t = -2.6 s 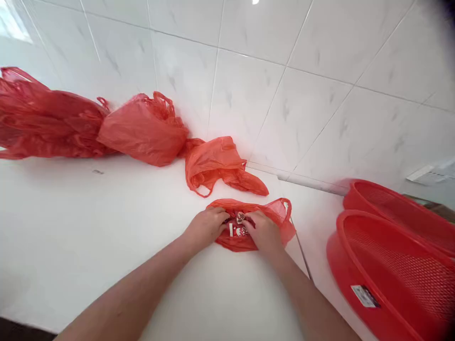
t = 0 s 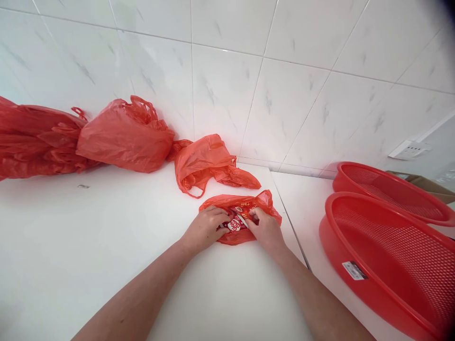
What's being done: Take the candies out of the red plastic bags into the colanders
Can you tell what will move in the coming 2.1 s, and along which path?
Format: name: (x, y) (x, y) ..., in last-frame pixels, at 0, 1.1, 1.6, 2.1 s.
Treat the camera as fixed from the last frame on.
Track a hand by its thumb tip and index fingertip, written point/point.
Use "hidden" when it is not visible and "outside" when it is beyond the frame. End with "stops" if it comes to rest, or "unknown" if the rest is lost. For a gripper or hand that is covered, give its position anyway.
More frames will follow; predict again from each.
left hand: (227, 230)/(234, 223) (228, 230)/(230, 215) (223, 227)/(220, 199) (220, 226)/(216, 207)

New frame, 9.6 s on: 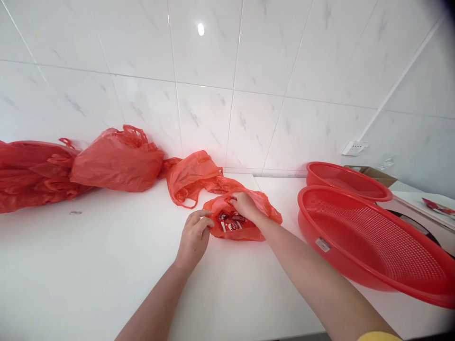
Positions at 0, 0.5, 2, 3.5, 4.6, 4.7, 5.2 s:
left hand: (204, 226)/(212, 228) (201, 225)/(210, 226) (209, 226)/(219, 225) (213, 228)/(223, 228) stops
right hand: (230, 204)/(229, 207) (224, 208)/(218, 210) (253, 207)/(251, 211) (255, 219)/(248, 214) (249, 223)/(250, 225) (250, 220)/(249, 218) (255, 208)/(249, 212)

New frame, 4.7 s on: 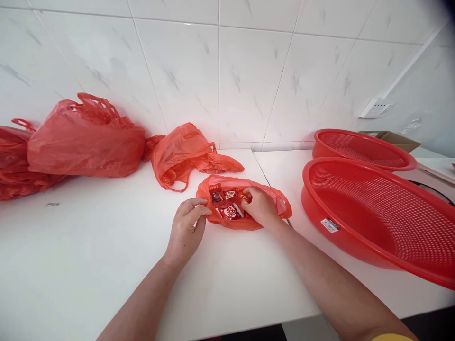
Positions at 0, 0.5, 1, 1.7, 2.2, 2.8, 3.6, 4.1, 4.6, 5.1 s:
red and white candy packet: (230, 212) (230, 212) (230, 212) (230, 212) (228, 214) (243, 189) (244, 187) hidden hidden hidden
right hand: (246, 201)/(245, 199) (251, 188)/(245, 193) (250, 190)/(246, 191) (246, 191)/(243, 191) (232, 220)/(225, 214) (244, 194)/(240, 187) (246, 190)/(238, 186) (256, 207)/(253, 205) (261, 215)/(253, 209) (257, 217)/(259, 218)

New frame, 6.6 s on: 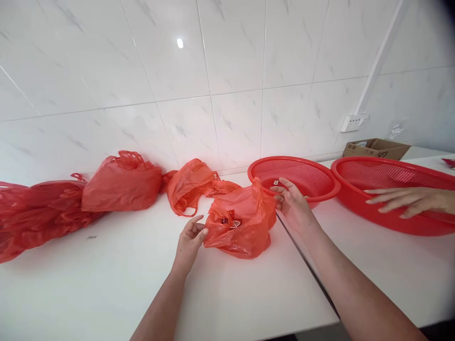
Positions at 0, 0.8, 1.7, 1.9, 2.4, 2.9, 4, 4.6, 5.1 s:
red plastic bag with candies: (240, 223) (230, 227) (240, 247) (234, 236) (226, 248) (216, 253) (223, 256) (227, 257) (225, 246)
left hand: (206, 228)/(204, 217) (188, 207)/(188, 208) (227, 237)/(229, 223) (213, 221)/(214, 219) (203, 219)/(209, 218) (212, 228)/(212, 229) (208, 226)/(209, 231) (216, 229)/(216, 235) (208, 226)/(208, 228)
right hand: (284, 191)/(279, 179) (275, 194)/(270, 191) (248, 223)/(242, 217) (265, 204)/(259, 202) (245, 206)/(249, 231) (202, 231)/(200, 214) (220, 217)/(220, 224) (225, 226)/(223, 226) (230, 210)/(228, 206)

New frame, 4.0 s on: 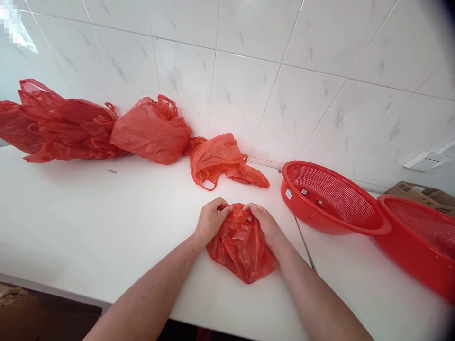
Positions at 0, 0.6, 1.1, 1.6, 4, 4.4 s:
red plastic bag with candies: (240, 244) (241, 246) (243, 235) (250, 221) (234, 214) (252, 221)
left hand: (230, 208)/(229, 212) (240, 215)/(237, 220) (232, 208)/(232, 210) (234, 209)/(224, 189) (226, 193)/(220, 188) (248, 231)/(252, 223)
right hand: (251, 206)/(247, 212) (246, 214)/(242, 213) (260, 201)/(257, 196) (261, 201)/(260, 192) (263, 214)/(267, 217) (268, 206)/(269, 209)

